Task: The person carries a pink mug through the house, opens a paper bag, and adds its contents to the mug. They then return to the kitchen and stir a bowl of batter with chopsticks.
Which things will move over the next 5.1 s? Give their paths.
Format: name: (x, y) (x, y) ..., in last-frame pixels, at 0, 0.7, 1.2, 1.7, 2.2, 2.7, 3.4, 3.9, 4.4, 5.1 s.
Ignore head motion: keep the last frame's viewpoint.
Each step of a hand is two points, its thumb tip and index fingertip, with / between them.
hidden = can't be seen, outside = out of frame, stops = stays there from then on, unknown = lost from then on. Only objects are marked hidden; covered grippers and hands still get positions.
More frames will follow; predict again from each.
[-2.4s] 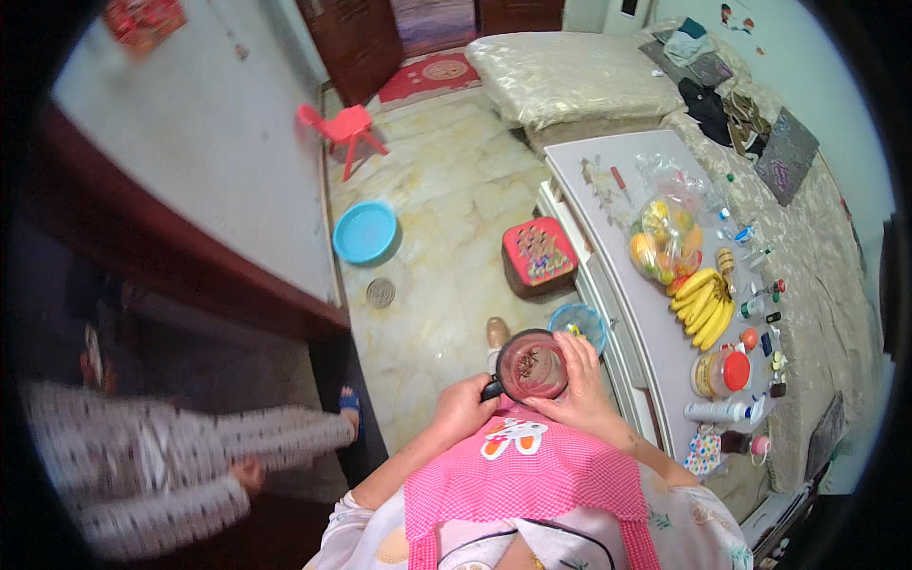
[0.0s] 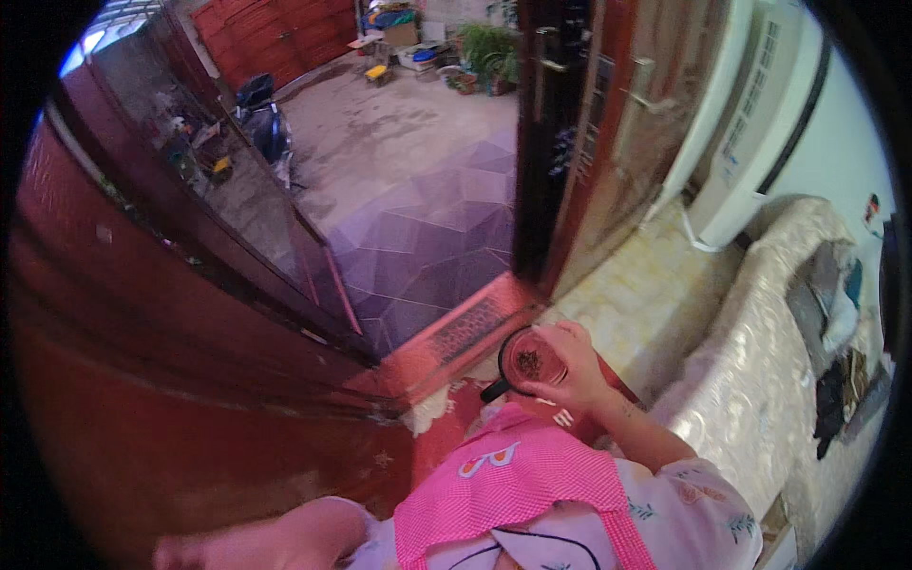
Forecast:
pink mug with black handle: (532, 362) (411, 110) (389, 65) (364, 58) (366, 49) (328, 54) (290, 63) (260, 79) (227, 103) (182, 131)
right hand: (530, 382)/(539, 328) (413, 122)/(414, 98) (391, 71)/(391, 56) (363, 55)/(361, 45) (364, 48)/(365, 41) (331, 47)/(326, 45) (289, 40)/(287, 40) (259, 54)/(257, 53) (223, 90)/(221, 91) (175, 121)/(174, 119)

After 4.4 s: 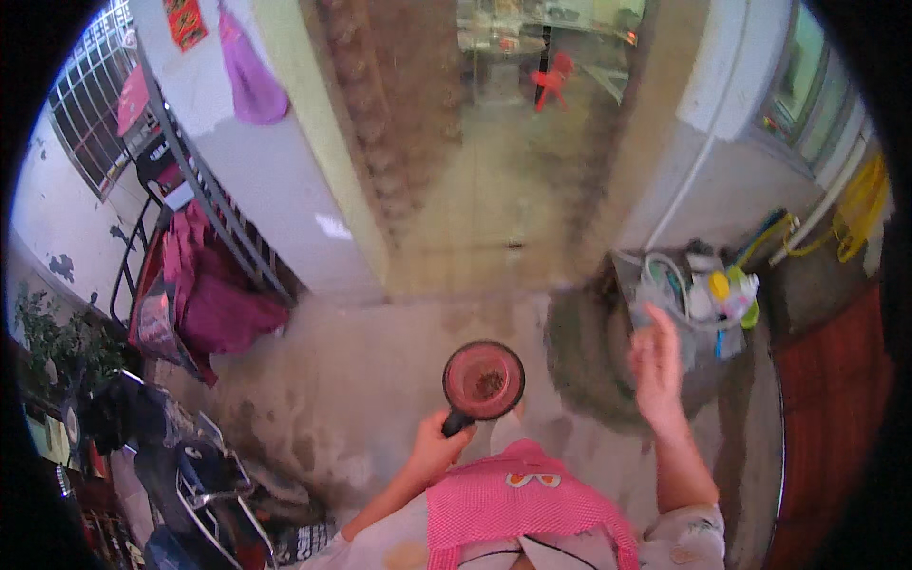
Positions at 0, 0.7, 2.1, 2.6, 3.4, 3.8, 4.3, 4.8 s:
pink mug with black handle: (483, 380) (496, 95) (576, 36) (600, 38) (610, 27) (614, 25) stops
clear plastic door curtain: (499, 150) (644, 131) hidden hidden hidden hidden hidden hidden
left hand: (474, 433)/(466, 433) (494, 108)/(490, 111) (568, 37)/(566, 38) (592, 37)/(591, 39) (606, 28)/(605, 28) (610, 26)/(609, 26) stops
right hand: (637, 346)/(634, 319) (581, 43)/(593, 36) (595, 36)/(596, 35) (611, 44)/(612, 45) (623, 38)/(622, 38) (622, 35)/(622, 36) (626, 35)/(625, 36) (642, 51)/(640, 53)

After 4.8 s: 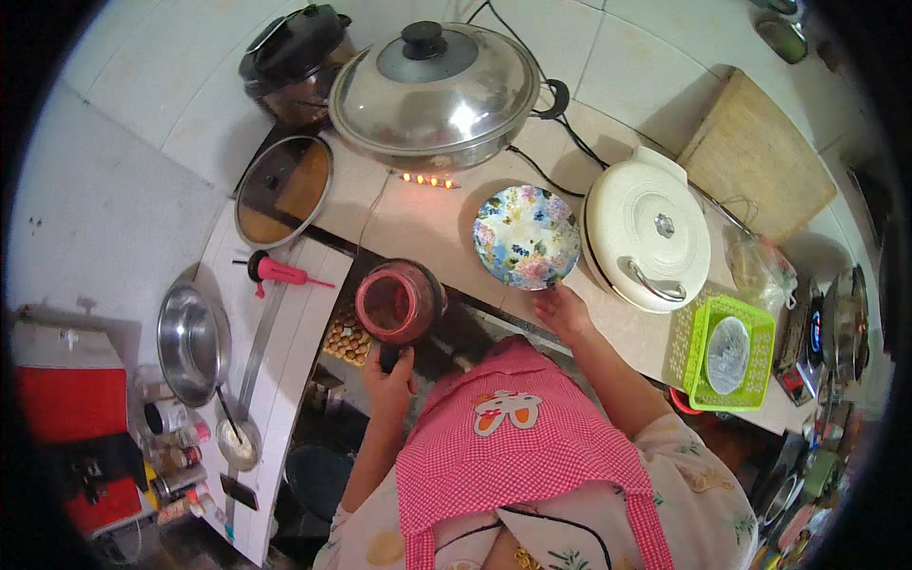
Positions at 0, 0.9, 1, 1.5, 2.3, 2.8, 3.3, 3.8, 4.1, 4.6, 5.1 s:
pink mug with black handle: (399, 302) (434, 245) (437, 245) (441, 231) (445, 225) (438, 225) (404, 233) (437, 224) (442, 215) (454, 213) (454, 213)
floral plate: (526, 237) (522, 227) (522, 227) (523, 226) (524, 226) (522, 225) (512, 295) (618, 407) (624, 409) (620, 404) (606, 411)
left hand: (408, 354)/(404, 354) (427, 290)/(421, 294) (428, 290)/(423, 294) (430, 272)/(427, 273) (432, 267)/(425, 268) (427, 266)/(422, 264) (402, 276)/(398, 275) (428, 263)/(424, 265) (427, 253)/(420, 248) (436, 318)/(422, 296) (564, 392)/(576, 383)
right hand: (557, 282)/(544, 283) (537, 266)/(531, 258) (535, 266)/(529, 257) (535, 263)/(532, 255) (521, 311)/(510, 310) (540, 271)/(532, 274) (540, 335)/(531, 331) (609, 455)/(607, 442) (612, 455)/(609, 446) (604, 449)/(602, 439) (578, 456)/(577, 446)

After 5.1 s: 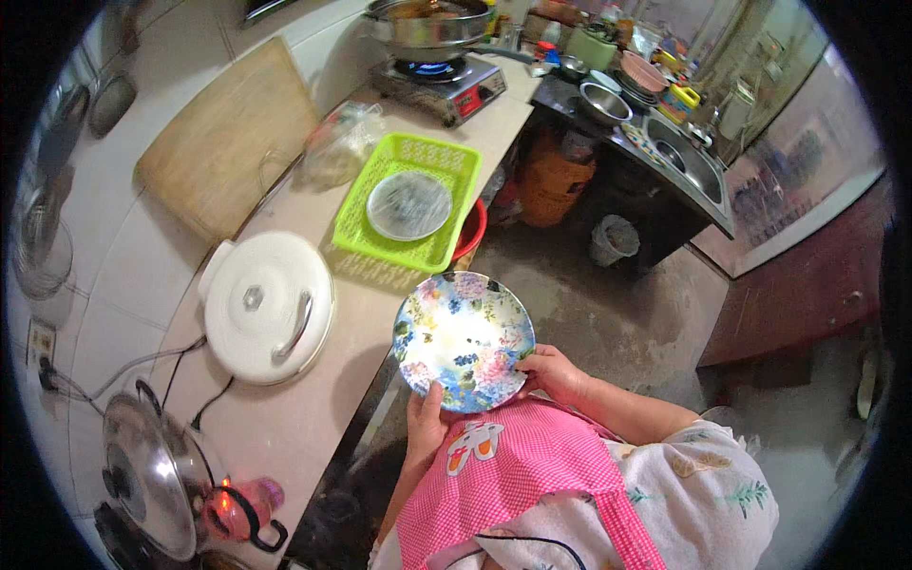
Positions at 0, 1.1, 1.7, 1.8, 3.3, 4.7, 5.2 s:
floral plate: (463, 341) (517, 472) (540, 515) (536, 518) (405, 529) (408, 516) (336, 425)
polka-dot cloth: (640, 144) (623, 207) (342, 358) (334, 366) (321, 391) (276, 380) (388, 315)
left hand: (437, 386)/(435, 366) (533, 513)/(509, 494) (587, 530)/(552, 525) (587, 531)/(554, 526) (460, 556)/(444, 536) (459, 550)/(446, 527) (369, 457)/(362, 440)
right hand: (518, 361)/(508, 361) (611, 217)/(607, 207) (379, 332)/(354, 326) (375, 338)/(349, 330) (373, 376)/(358, 384) (292, 401)/(269, 388) (428, 301)/(417, 307)

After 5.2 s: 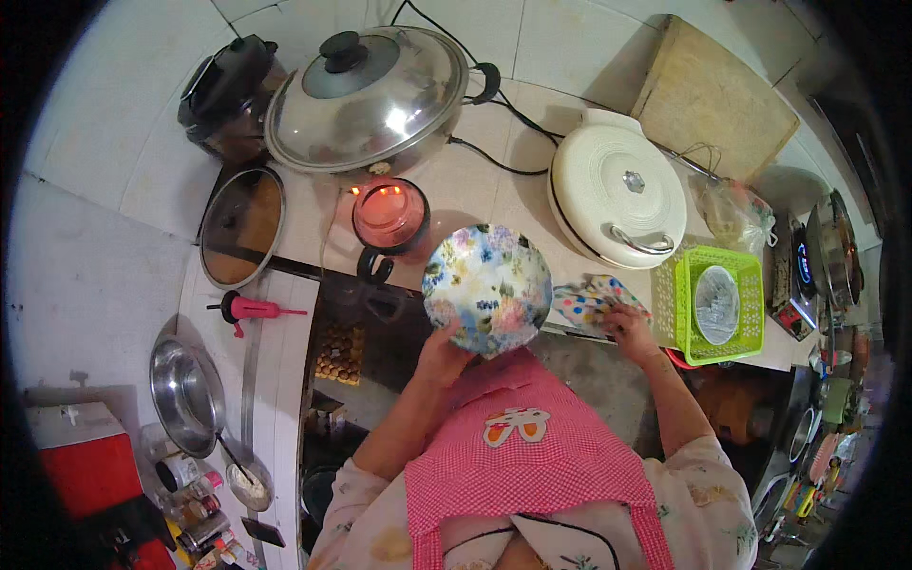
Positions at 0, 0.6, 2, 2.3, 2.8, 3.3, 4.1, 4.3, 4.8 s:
floral plate: (486, 288) (506, 240) (500, 236) stops
polka-dot cloth: (596, 301) (622, 297) (643, 309) stops
small empty steel bowl: hidden hidden (821, 392) (821, 392) (821, 392) (821, 392) (828, 389) (838, 390) (825, 482)
left hand: (453, 321)/(464, 307) (476, 265)/(483, 259) (632, 409)/(632, 405) (703, 379)/(703, 372) (745, 322)/(744, 315) (763, 307)/(762, 300) (784, 355)/(783, 351) (787, 361)/(786, 358) (780, 386)/(778, 382)
right hand: (610, 329)/(602, 321) (635, 321)/(642, 297) (641, 452)/(647, 437) (678, 460)/(677, 448) (747, 419)/(747, 407) (799, 411)/(798, 402) (812, 390)/(811, 383) (820, 393)/(820, 385) (812, 477)/(818, 466)

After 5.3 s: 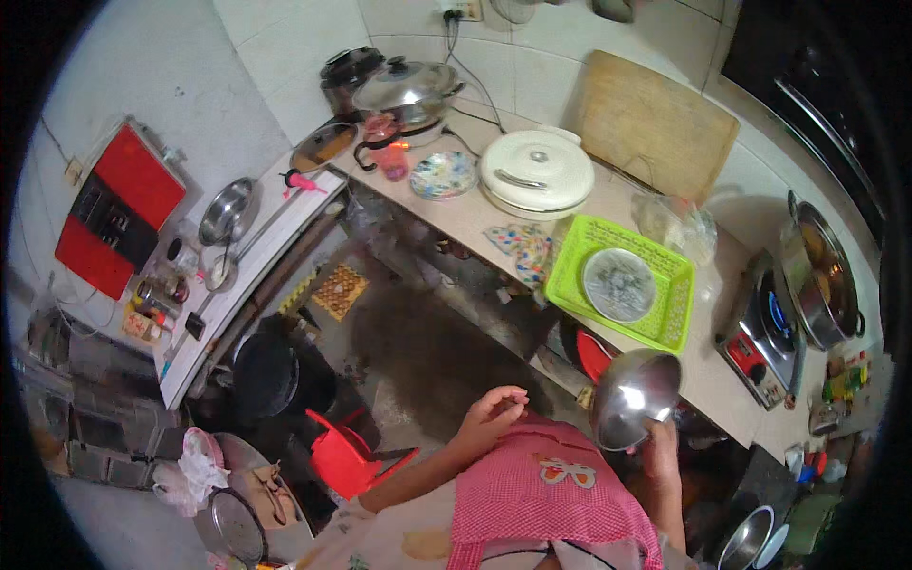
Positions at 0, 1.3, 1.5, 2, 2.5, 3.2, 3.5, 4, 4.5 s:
small empty steel bowl: (634, 399) (298, 238) (281, 218) (263, 201) stops
steel bowl of batter: (219, 271) (219, 271) (219, 271) (224, 276) (214, 256) (216, 240) stops
black chopsticks: (227, 251) (227, 251) (227, 251) (241, 257) (220, 237) (240, 216) (245, 218) (241, 216) (238, 221)
left hand: (521, 410)/(525, 395) (268, 289)/(273, 293) (230, 297)/(237, 304) (226, 293)/(233, 300) (213, 282)/(222, 285) (207, 270)/(227, 260) (219, 259)/(231, 265) (211, 264)/(232, 256) (214, 262)/(235, 251)
right hand: (650, 421)/(638, 415) (339, 243)/(344, 251) (313, 221)/(318, 231) (289, 230)/(296, 236) (221, 215)/(222, 215) (232, 171)/(238, 186) (233, 166)/(235, 180) (230, 172)/(237, 186) (230, 183)/(244, 196)

